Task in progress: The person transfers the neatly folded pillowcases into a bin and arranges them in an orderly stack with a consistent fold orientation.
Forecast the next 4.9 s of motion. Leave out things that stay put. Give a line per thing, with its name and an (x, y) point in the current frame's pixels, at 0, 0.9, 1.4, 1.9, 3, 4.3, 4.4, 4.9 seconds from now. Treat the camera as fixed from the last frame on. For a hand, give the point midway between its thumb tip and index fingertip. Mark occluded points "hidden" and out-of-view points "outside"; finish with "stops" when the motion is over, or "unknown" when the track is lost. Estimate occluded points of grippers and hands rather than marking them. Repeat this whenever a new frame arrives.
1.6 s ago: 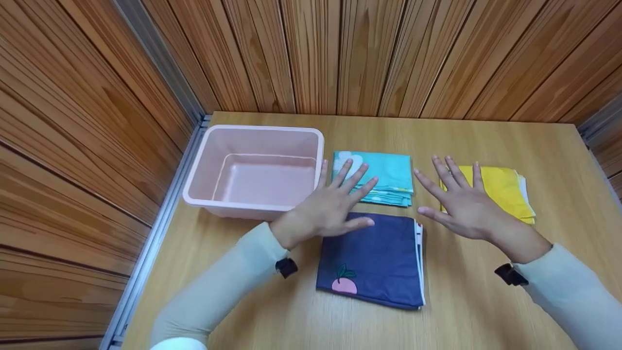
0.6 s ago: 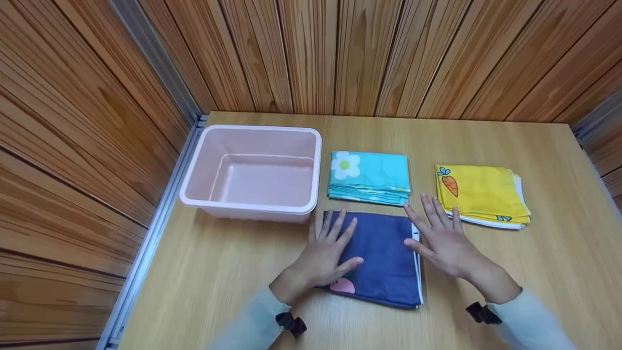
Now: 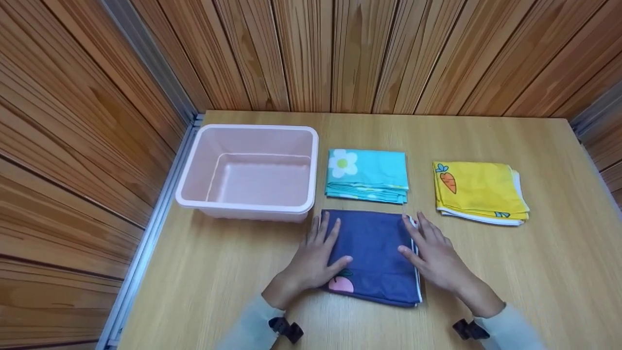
left hand: (349, 238) (335, 234) (332, 227) (333, 227) (337, 227) (351, 238) stops
right hand: (406, 232) (420, 232) (420, 236) (413, 238) (419, 230) (399, 244) stops

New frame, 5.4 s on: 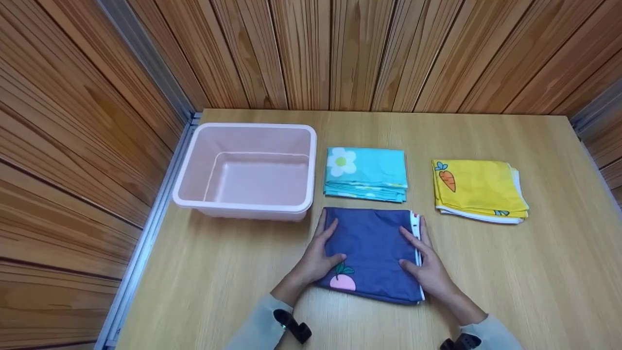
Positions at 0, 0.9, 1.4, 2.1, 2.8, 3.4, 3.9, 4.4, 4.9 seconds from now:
navy folded pillowcase with peach print: (371, 255) (374, 249) (377, 245) (381, 239) (385, 234) (387, 227) (388, 222) (388, 217) (387, 210)
left hand: (346, 236) (346, 229) (348, 224) (350, 217) (353, 212) (354, 204) (354, 199) (353, 194) (352, 187)
right hand: (405, 244) (408, 236) (412, 232) (419, 226) (424, 220) (427, 213) (429, 207) (429, 201) (430, 196)

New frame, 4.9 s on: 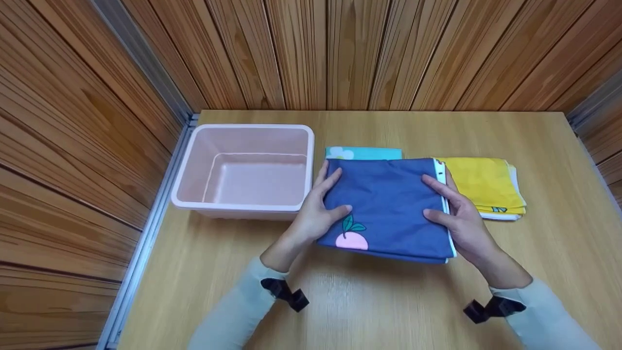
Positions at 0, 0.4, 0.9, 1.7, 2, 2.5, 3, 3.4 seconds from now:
navy folded pillowcase with peach print: (385, 209) (384, 206) (381, 201) (372, 193) (365, 191) (354, 186) (344, 182) (333, 179)
right hand: (427, 194) (426, 190) (424, 186) (413, 178) (407, 175) (397, 170) (387, 166) (378, 164)

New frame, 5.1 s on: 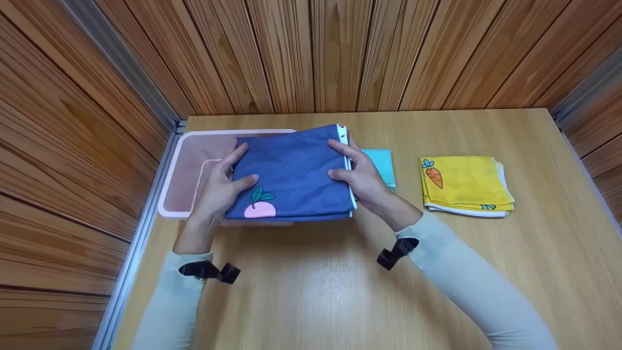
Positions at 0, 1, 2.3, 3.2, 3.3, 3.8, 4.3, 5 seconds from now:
navy folded pillowcase with peach print: (290, 174) (270, 169) (249, 171) (238, 172) (237, 172) (234, 173) stops
left hand: (256, 160) (236, 155) (218, 156) (208, 156) stops
right hand: (333, 156) (313, 150) (294, 153) (284, 156) (284, 157) (283, 159) (279, 159) (276, 160)

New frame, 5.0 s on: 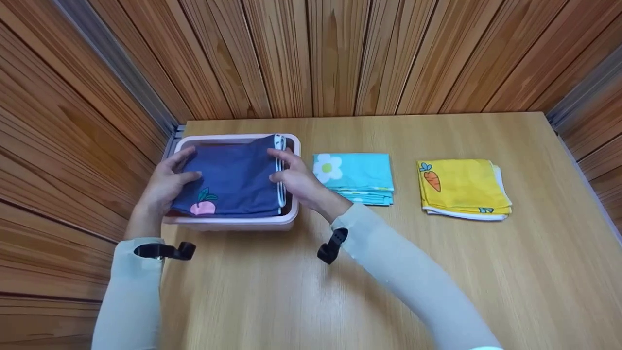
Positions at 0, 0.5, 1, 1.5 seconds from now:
navy folded pillowcase with peach print: (231, 180) (241, 190) stops
left hand: (202, 159) (205, 159) (221, 159) (241, 156)

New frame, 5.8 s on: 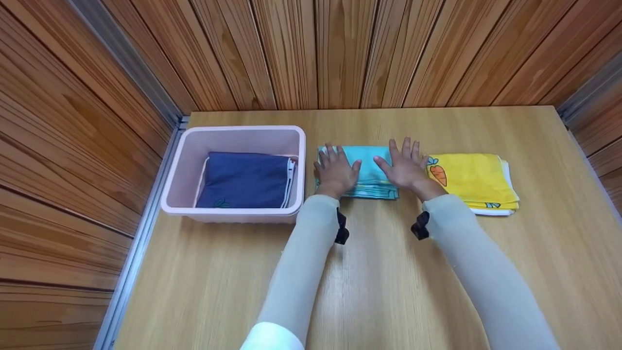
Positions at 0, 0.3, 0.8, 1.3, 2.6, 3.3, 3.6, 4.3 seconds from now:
left hand: (353, 154) (346, 157) (333, 159) (328, 158) (333, 169) (336, 159) (336, 155) (351, 162)
right hand: (388, 149) (386, 155) (394, 156) (398, 157) (408, 169) (405, 160) (406, 157) (394, 165)

